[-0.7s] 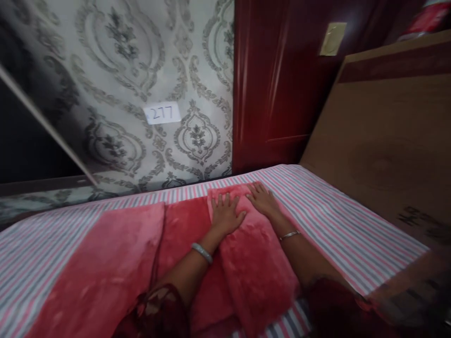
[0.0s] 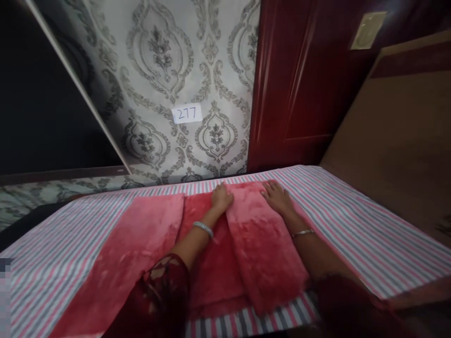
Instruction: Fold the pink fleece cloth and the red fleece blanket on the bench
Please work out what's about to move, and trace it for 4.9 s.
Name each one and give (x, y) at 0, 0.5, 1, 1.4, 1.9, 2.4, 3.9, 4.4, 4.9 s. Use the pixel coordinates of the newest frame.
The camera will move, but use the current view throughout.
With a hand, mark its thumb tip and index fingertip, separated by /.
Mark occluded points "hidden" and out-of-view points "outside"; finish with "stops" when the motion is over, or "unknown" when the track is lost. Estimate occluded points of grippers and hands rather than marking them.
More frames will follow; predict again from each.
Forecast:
pink-red fleece blanket: (206, 253) (213, 249) (215, 248) (212, 248) (204, 248) (204, 248) (211, 243) (207, 244) (203, 245)
left hand: (233, 195)/(225, 183) (229, 183)/(227, 183) (227, 181)/(225, 182) (238, 191)/(233, 179) (247, 203)/(239, 190) (227, 198)/(224, 193) (198, 195)/(195, 193) (199, 193)/(197, 189) (194, 205)/(194, 196)
right hand: (262, 191)/(263, 184) (240, 269)/(238, 235) (256, 272)/(239, 233) (245, 237)/(245, 220) (239, 250)/(240, 226) (235, 277)/(231, 248) (191, 287)/(182, 276) (191, 284)/(183, 272) (160, 314)/(161, 266)

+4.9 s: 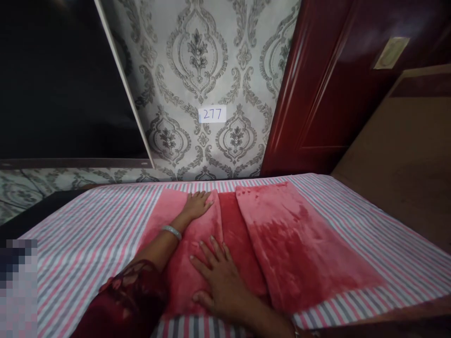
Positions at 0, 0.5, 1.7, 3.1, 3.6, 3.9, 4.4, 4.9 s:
left hand: (212, 202)/(211, 193) (213, 202)/(210, 192) (164, 221)/(159, 221) (168, 207)/(162, 203) (165, 212)/(163, 206) unknown
right hand: (192, 303)/(189, 258) (191, 302)/(189, 258) (198, 257)/(199, 230) (213, 202)/(219, 192) (214, 209)/(223, 196) (215, 220)/(219, 203) (194, 264)/(196, 232) (161, 259)/(171, 222)

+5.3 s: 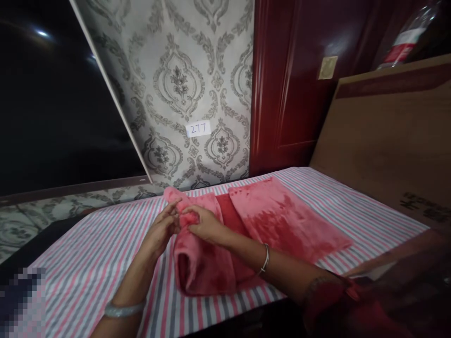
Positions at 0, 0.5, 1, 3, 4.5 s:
pink-red fleece blanket: (240, 228) (270, 223) (264, 225) (238, 175) (238, 232)
left hand: (180, 218)/(181, 200) (231, 193)/(231, 190) (259, 180)/(257, 178) (194, 173)/(185, 157) (227, 247)/(222, 221)
right hand: (188, 229)/(181, 213) (304, 201)/(292, 197) (311, 222)/(302, 202) (308, 197)/(300, 177) (246, 234)/(247, 214)

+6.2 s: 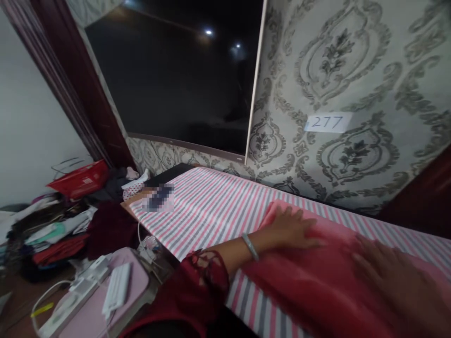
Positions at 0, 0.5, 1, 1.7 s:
left hand: (327, 251)/(316, 222) (314, 307)/(312, 261) (311, 306)/(311, 261) (270, 265)/(274, 243)

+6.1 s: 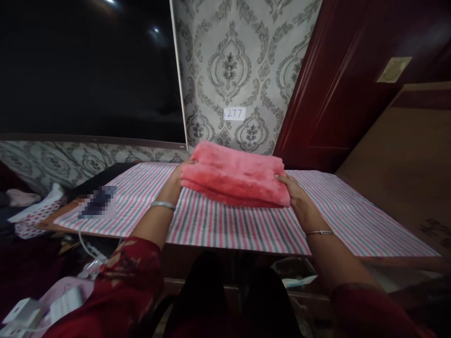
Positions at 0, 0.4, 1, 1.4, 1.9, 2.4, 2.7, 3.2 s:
pink-red fleece blanket: (235, 176) (222, 201) stops
right hand: (272, 178)/(270, 173) (258, 201)/(257, 199) (225, 211)/(225, 197) (225, 212)/(224, 198) (231, 182)/(234, 174) (230, 187)/(233, 180) (228, 186)/(231, 178) (220, 189)/(219, 182)

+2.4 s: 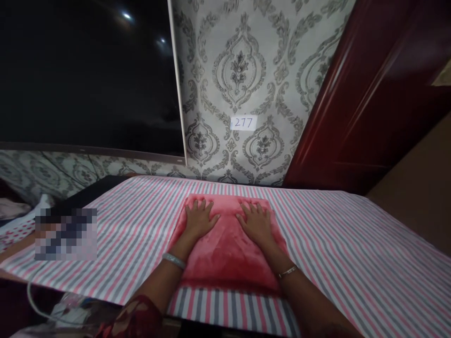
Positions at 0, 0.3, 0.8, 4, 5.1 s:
pink-red fleece blanket: (228, 239) (228, 239) (228, 239) (232, 245) (252, 291)
left hand: (218, 216)/(212, 203) (219, 216)/(212, 202) (214, 213)/(205, 202) (187, 229)/(182, 213) (212, 293)/(193, 252)
right hand: (238, 215)/(242, 204) (237, 214)/(240, 202) (225, 216)/(224, 205) (289, 241)/(288, 218) (304, 329)/(281, 317)

